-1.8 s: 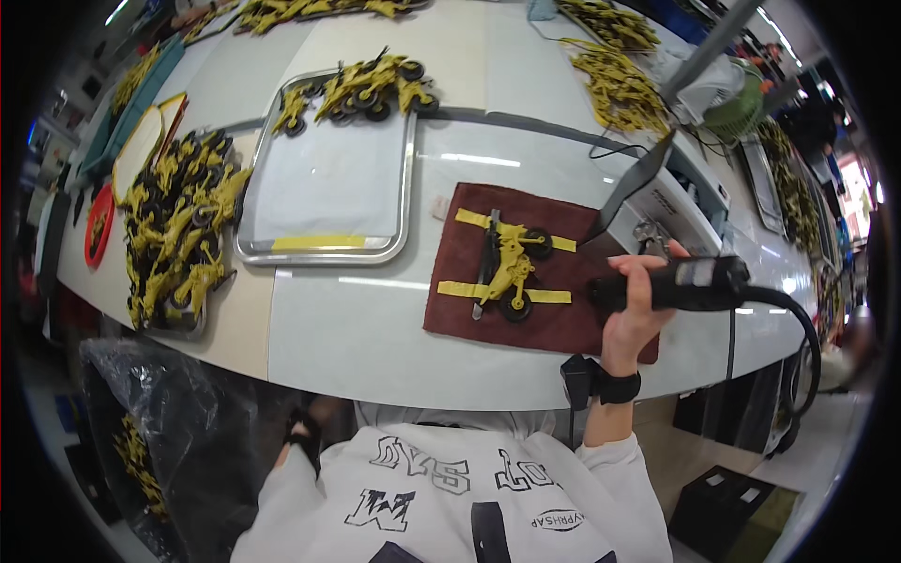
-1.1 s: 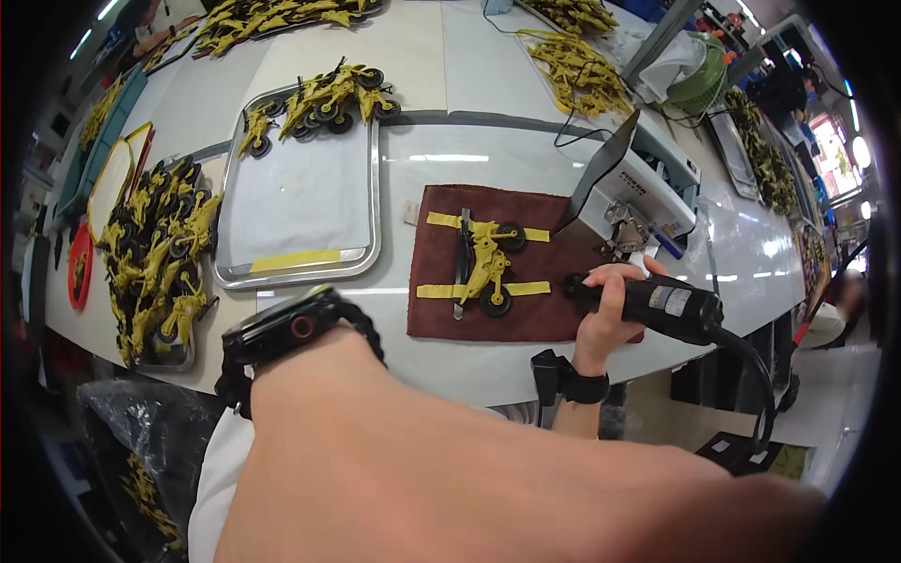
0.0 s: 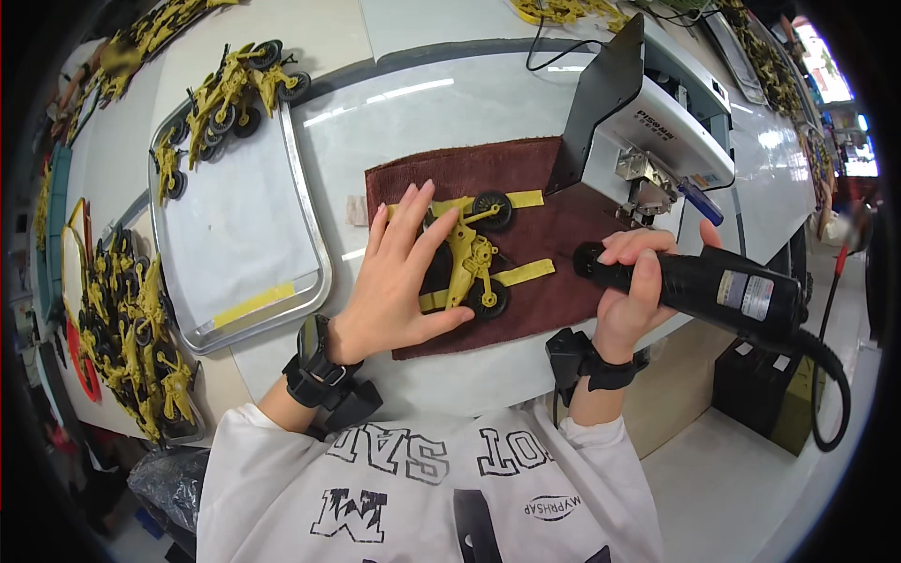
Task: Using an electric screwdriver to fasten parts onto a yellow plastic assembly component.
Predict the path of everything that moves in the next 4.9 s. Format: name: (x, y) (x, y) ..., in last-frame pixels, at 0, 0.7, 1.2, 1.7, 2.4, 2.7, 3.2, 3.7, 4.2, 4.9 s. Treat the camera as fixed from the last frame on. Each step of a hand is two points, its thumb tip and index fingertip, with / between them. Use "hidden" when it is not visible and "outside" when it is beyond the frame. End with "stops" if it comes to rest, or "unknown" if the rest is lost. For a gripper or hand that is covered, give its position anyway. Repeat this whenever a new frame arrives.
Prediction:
black electric screwdriver: (693, 286) (798, 259) (748, 337) (724, 283) (724, 268) (757, 317) (790, 191) (803, 269) (784, 216) (608, 348)
right hand: (645, 251)/(706, 214) (832, 264)/(831, 188) (775, 419)/(817, 247) (733, 258)/(737, 196) (704, 242)/(734, 188) (779, 324)/(801, 220) (783, 145)/(788, 121) (816, 229)/(836, 184) (762, 165)/(779, 157) (462, 351)/(549, 217)

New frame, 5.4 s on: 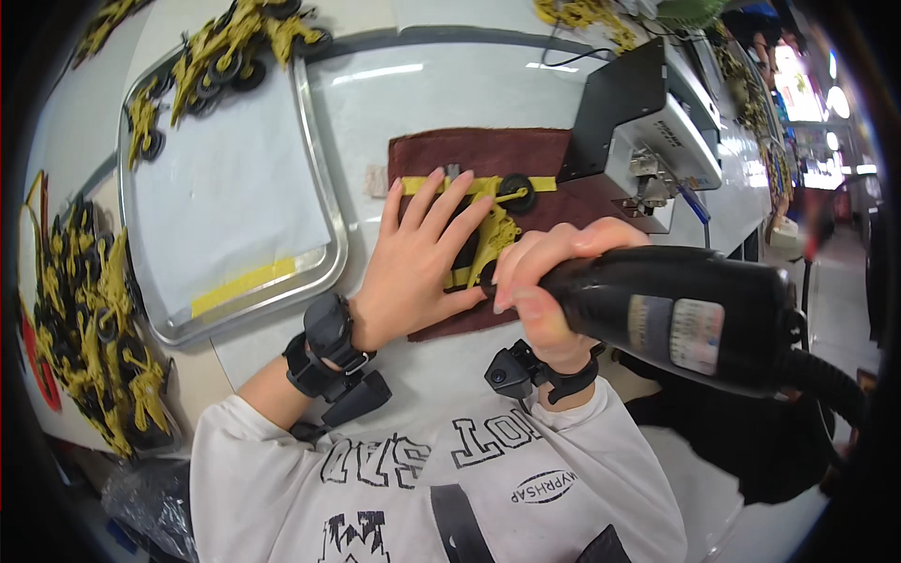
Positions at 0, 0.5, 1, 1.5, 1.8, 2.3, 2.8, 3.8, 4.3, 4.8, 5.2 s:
black electric screwdriver: (648, 305) (696, 230) (648, 240) (694, 178) (707, 192) (705, 210) stops
left hand: (475, 287)/(489, 201) (471, 294)/(474, 205) (474, 293)/(485, 201) (485, 296)/(495, 211) (484, 294)/(491, 207) (504, 318)/(504, 207) (496, 320)/(496, 202) (496, 314)/(499, 205) unknown
right hand: (504, 298)/(562, 233) (664, 240)/(689, 199) (646, 284)/(690, 237) (688, 195)/(711, 183) (708, 201)/(733, 194) (637, 199)/(646, 197) (634, 194)/(640, 180) (636, 197)/(639, 179) (644, 193)/(644, 180) (650, 217)/(656, 182) (642, 191)/(645, 172)

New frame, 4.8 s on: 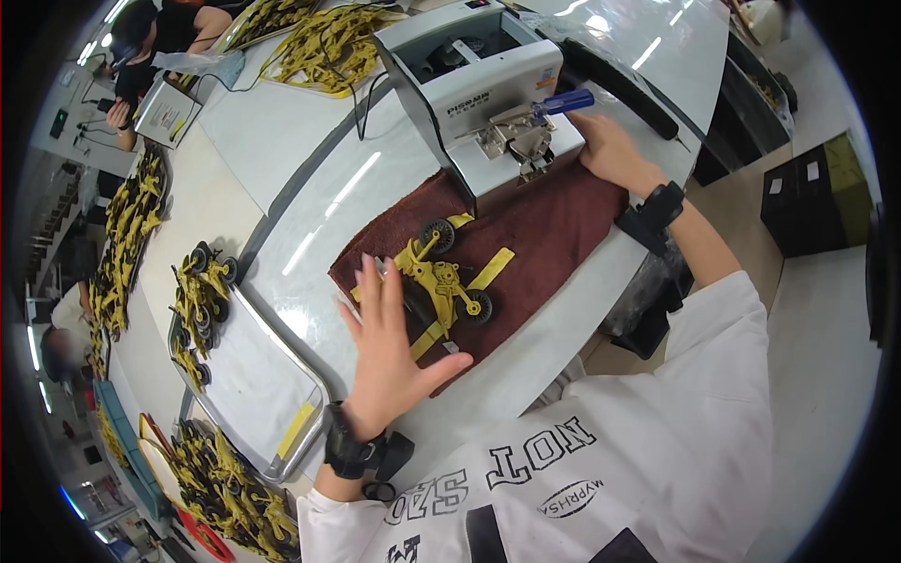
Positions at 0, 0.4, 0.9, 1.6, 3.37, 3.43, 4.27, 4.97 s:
black electric screwdriver: (629, 93) (629, 93) (629, 93) (629, 93) (574, 228) (571, 227) (576, 240) (552, 119)
black and silver screw feeder machine: (486, 106) (480, 93) (510, 85) stops
left hand: (467, 357)/(393, 264) (490, 121)/(403, 55) (489, 101)/(417, 57) (423, 318)/(346, 271) (480, 327)/(431, 250) (480, 325)/(435, 248) (483, 330)/(420, 255) (475, 328)/(416, 257)
right hand: (586, 147)/(563, 111) (563, 130)/(548, 112) (573, 113)/(565, 103) (626, 171)/(629, 138) (575, 228)/(586, 143) (567, 228)/(579, 139) (554, 237)/(592, 154) (568, 96)/(587, 42)

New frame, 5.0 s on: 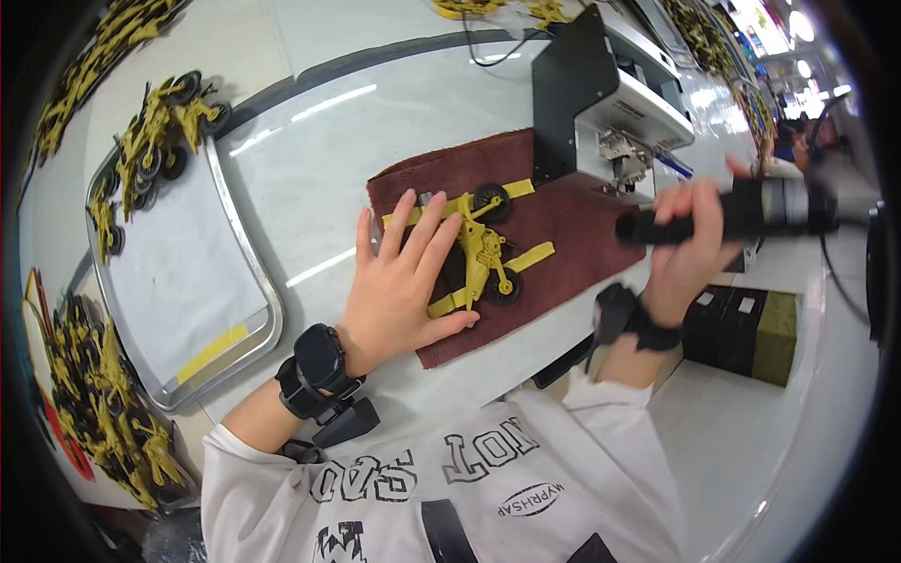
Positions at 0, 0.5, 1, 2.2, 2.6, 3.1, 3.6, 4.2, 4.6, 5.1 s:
black electric screwdriver: (729, 214) (768, 257) (754, 168) (715, 301) (685, 325) (668, 323) (646, 322) (637, 317) (782, 241) (749, 173)
left hand: (473, 315)/(455, 216) (425, 245)/(383, 157) (380, 197)/(398, 143) (444, 354)/(437, 338) (482, 306)/(497, 229) (482, 306)/(499, 229) (488, 314)/(504, 235) (493, 346)/(521, 272) (495, 341)/(519, 269) unknown
right hand: (713, 189)/(737, 161) (783, 229)/(803, 201) (742, 128)/(761, 116) (703, 294)/(741, 206) (643, 308)/(697, 224) (623, 304)/(680, 234) (625, 318)/(687, 251) (627, 308)/(679, 250) (809, 222)/(823, 197) (743, 144)/(748, 135)

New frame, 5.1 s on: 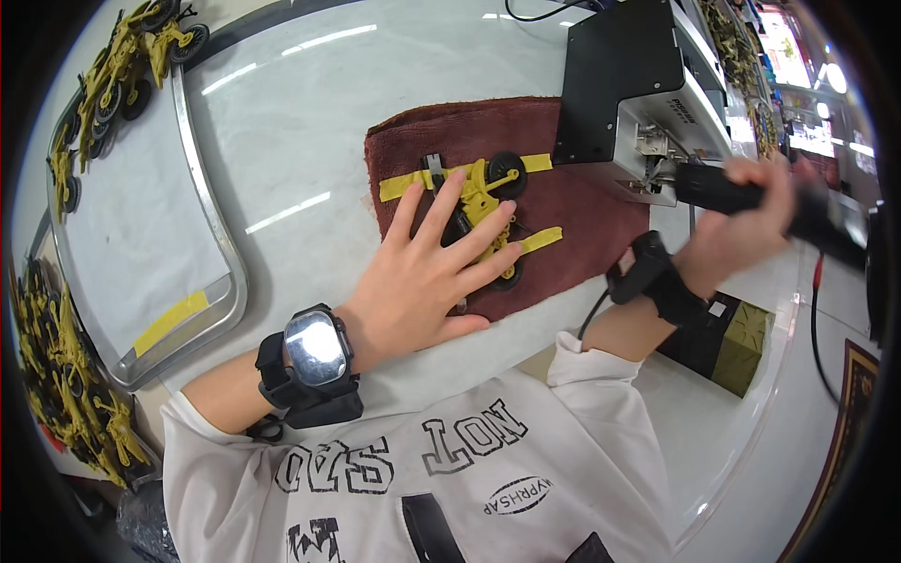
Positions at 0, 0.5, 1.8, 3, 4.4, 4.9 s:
black electric screwdriver: (774, 203) (764, 316) (622, 285) (657, 403) (675, 394) (709, 332)
right hand: (781, 178)/(786, 169) (809, 338)/(828, 285) (704, 279)/(704, 216) (713, 473)/(775, 384) (734, 455)/(790, 365) (750, 367)/(802, 279)

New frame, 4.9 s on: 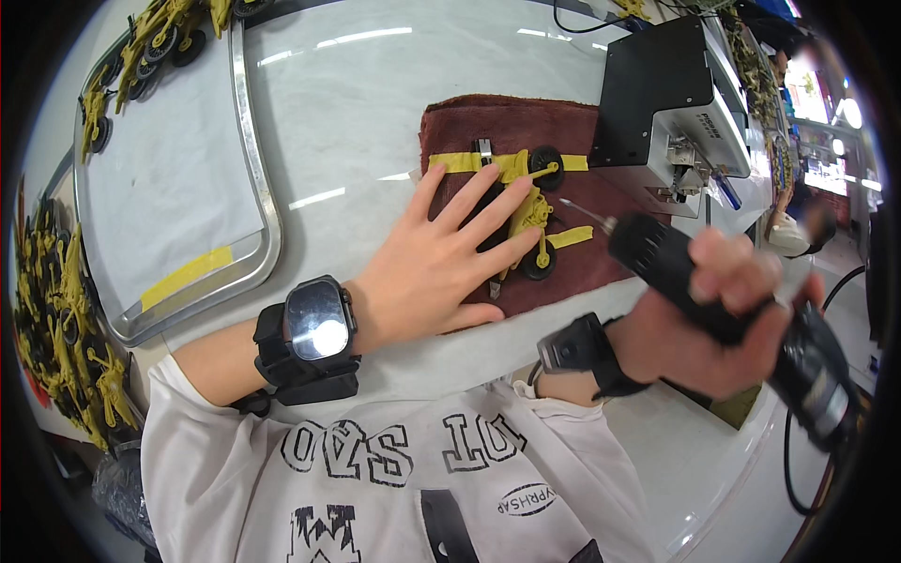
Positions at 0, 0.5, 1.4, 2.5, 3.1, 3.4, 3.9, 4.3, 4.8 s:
black electric screwdriver: (739, 312) (701, 237) (801, 267) (709, 233) (808, 292) (780, 284) (739, 192) (716, 163) (727, 223)
left hand: (498, 309)/(540, 233) (491, 295)/(531, 230) (502, 287)/(538, 220) (498, 294)/(534, 240) (504, 298)/(544, 238) (507, 295)/(544, 238) (508, 295)/(542, 237) (507, 300)/(545, 239) (504, 287)/(543, 234)
right hand: (777, 341)/(816, 266) (679, 195)/(734, 158) (821, 250)/(830, 232) (698, 214)/(736, 167) (837, 285)/(848, 253) (803, 263)/(820, 234) (732, 151)/(758, 113) (697, 119)/(724, 97) (734, 222)/(715, 227)

